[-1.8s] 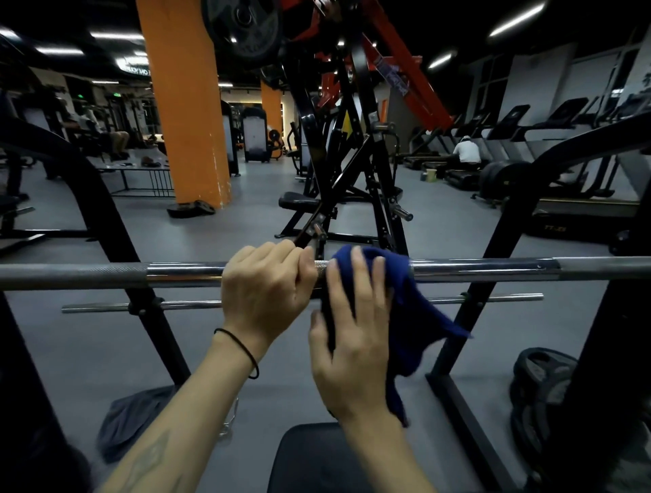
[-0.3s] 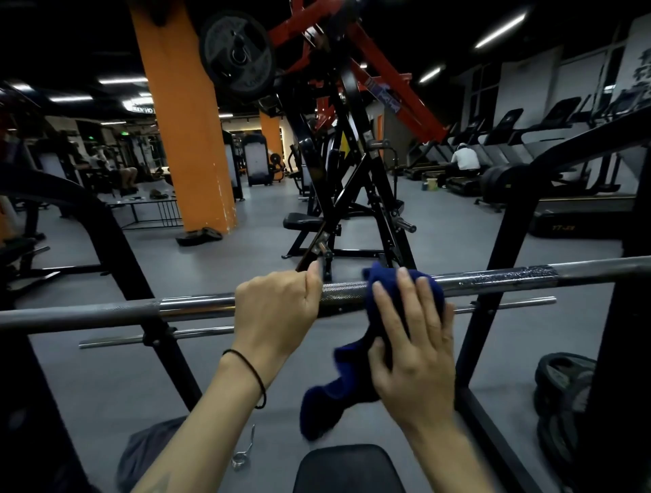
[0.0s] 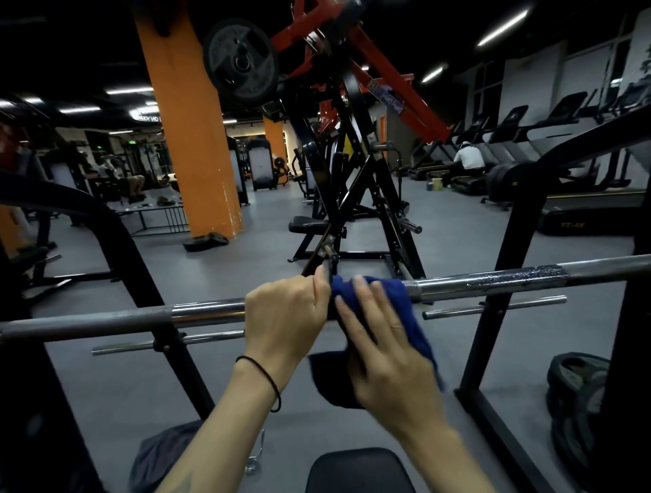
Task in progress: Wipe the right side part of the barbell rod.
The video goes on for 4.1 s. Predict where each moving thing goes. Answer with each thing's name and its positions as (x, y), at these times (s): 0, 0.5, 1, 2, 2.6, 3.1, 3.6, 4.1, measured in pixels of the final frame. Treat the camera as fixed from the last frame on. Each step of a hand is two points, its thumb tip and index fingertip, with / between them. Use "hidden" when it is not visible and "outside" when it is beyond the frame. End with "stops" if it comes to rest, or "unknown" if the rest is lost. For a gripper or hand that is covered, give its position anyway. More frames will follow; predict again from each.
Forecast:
blue cleaning cloth: (381, 325) (382, 341) (427, 343) (354, 315) (393, 349) (376, 332) (428, 315) (405, 328)
left hand: (319, 267)/(309, 309) (316, 262)/(306, 301) (325, 256)/(305, 286) (315, 264)/(308, 303) (323, 255)/(302, 299) (315, 249)/(314, 292) (323, 253)/(304, 299) (317, 266)/(309, 301)
right hand: (362, 343)/(351, 292) (396, 336)/(400, 282) (395, 332)/(415, 279) (323, 339)/(337, 292) (397, 316)/(407, 278) (404, 307)/(421, 268) (353, 317)/(373, 274) (338, 320)/(353, 273)

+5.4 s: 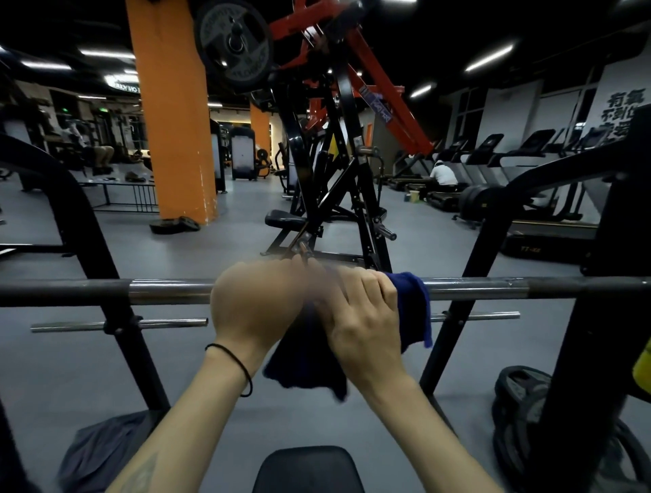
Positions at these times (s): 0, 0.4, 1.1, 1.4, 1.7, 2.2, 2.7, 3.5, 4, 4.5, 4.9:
blue cleaning cloth: (341, 325) (433, 318) (399, 318) (393, 337) (349, 324) (409, 319) (439, 318) (408, 324) (412, 333) (416, 338) (377, 331)
left hand: (292, 252)/(281, 287) (291, 250)/(282, 289) (290, 253)/(281, 290) (289, 253)/(276, 295) (294, 248)/(277, 279) (314, 283)/(311, 266) (334, 290)/(306, 269) (343, 292)/(306, 282) (336, 296)/(315, 269) (341, 284)/(312, 275) (333, 288)/(314, 276)
right hand: (320, 288)/(321, 256) (360, 274)/(359, 253) (320, 271)/(324, 265) (401, 272)/(399, 264) (329, 273)/(331, 269) (332, 288)/(332, 263) (368, 278)/(367, 259) (422, 275)/(420, 256) (430, 271)/(424, 259) (425, 271)/(421, 264) (398, 282)/(398, 260)

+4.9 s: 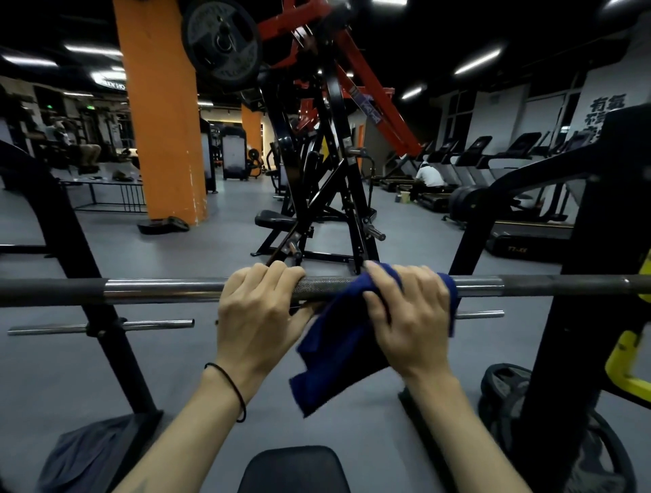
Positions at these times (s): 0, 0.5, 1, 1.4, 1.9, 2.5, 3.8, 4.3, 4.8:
blue cleaning cloth: (356, 330) (370, 339) (345, 347) (410, 322) (423, 329) (377, 341) (448, 321) (444, 329) (440, 330)
left hand: (312, 288)/(293, 277) (326, 294)/(293, 281) (318, 293)/(292, 281) (322, 284)/(323, 274) (346, 275)/(319, 280) (348, 278)/(322, 279) (328, 301)/(324, 272) (351, 282)/(321, 281) (346, 298)/(323, 276)
right hand: (376, 282)/(378, 260) (390, 281)/(390, 260) (357, 286)/(357, 260) (345, 279)/(340, 257) (363, 281)/(360, 260) (374, 286)/(371, 262) (415, 276)/(418, 253) (420, 278)/(419, 256) (413, 280)/(412, 257)

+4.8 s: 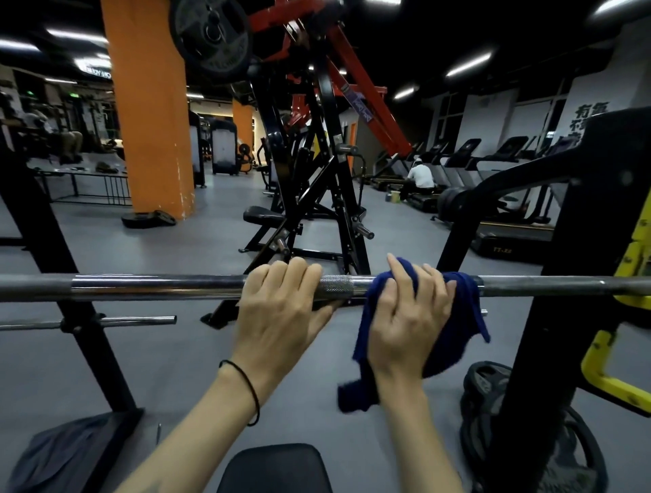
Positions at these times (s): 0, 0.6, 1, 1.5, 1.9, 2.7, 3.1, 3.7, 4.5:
blue cleaning cloth: (422, 330) (407, 323) (437, 320) (416, 321) (432, 314) (390, 329) (394, 332) (441, 318) (382, 340)
left hand: (329, 297)/(306, 273) (318, 286)/(317, 267) (333, 283)/(315, 269) (329, 270)/(314, 287) (324, 304)/(323, 269) (332, 292)/(324, 274) (338, 291)/(323, 273) (344, 295)/(325, 283) (349, 295)/(325, 281)
right hand: (396, 279)/(396, 257) (352, 283)/(354, 257) (377, 278)/(377, 257) (356, 281)/(356, 257) (369, 281)/(369, 256) (405, 284)/(410, 258) (423, 283)/(424, 259) (395, 276)/(392, 255) (410, 292)/(409, 259)

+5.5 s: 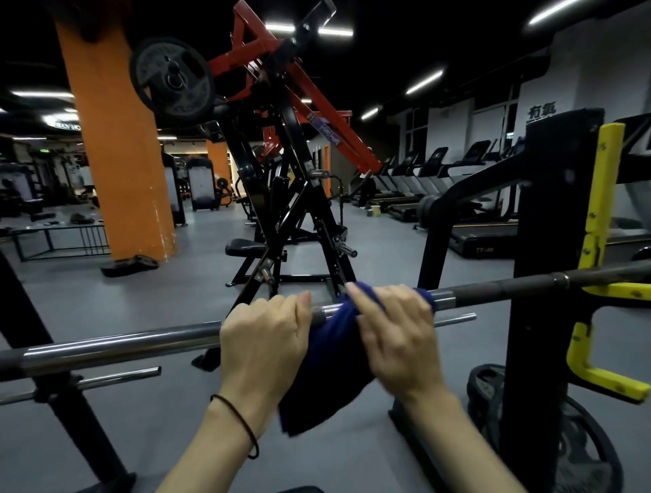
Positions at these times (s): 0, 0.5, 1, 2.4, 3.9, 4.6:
blue cleaning cloth: (341, 356) (340, 366) (362, 380) (398, 349) (371, 356) (433, 334)
left hand: (300, 292)/(289, 327) (305, 318)/(297, 306) (315, 326)/(295, 306) (325, 290)/(291, 324) (307, 341)/(298, 305) (293, 309)/(288, 313)
right hand: (367, 309)/(359, 278) (356, 317)/(346, 285) (364, 312)/(355, 285) (367, 312)/(361, 288) (361, 317)/(363, 287) (436, 296)/(435, 273)

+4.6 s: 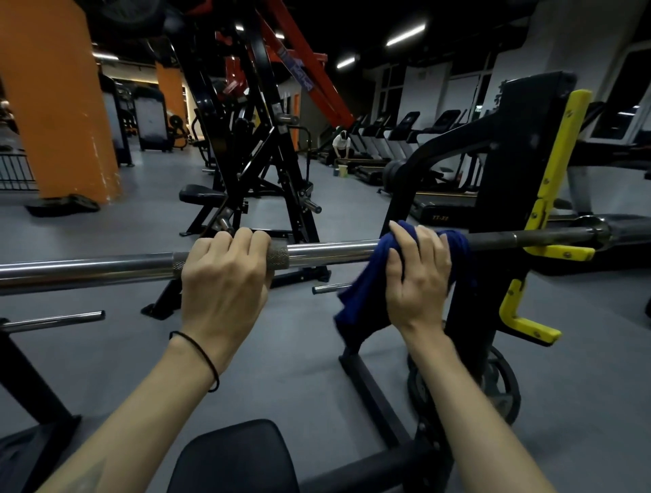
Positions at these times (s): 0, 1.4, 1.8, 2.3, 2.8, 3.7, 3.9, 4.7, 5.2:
blue cleaning cloth: (392, 280) (404, 289) (375, 291) (418, 286) (445, 270) (412, 264) (394, 285) (391, 289) (424, 278)
left hand: (253, 248)/(248, 251) (338, 253)/(331, 223) (334, 251)/(338, 228) (354, 247)/(332, 245) (348, 248)/(333, 233) (336, 261)/(334, 235) (344, 263)/(336, 236) (353, 258)/(338, 236) (358, 248)/(334, 235)
right hand: (399, 243)/(400, 222) (406, 245)/(407, 221) (403, 248)/(408, 220) (396, 245)/(399, 222) (403, 242)/(402, 220) (362, 264)/(362, 230) (420, 247)/(424, 220) (424, 244)/(431, 221) (391, 250)/(400, 224)

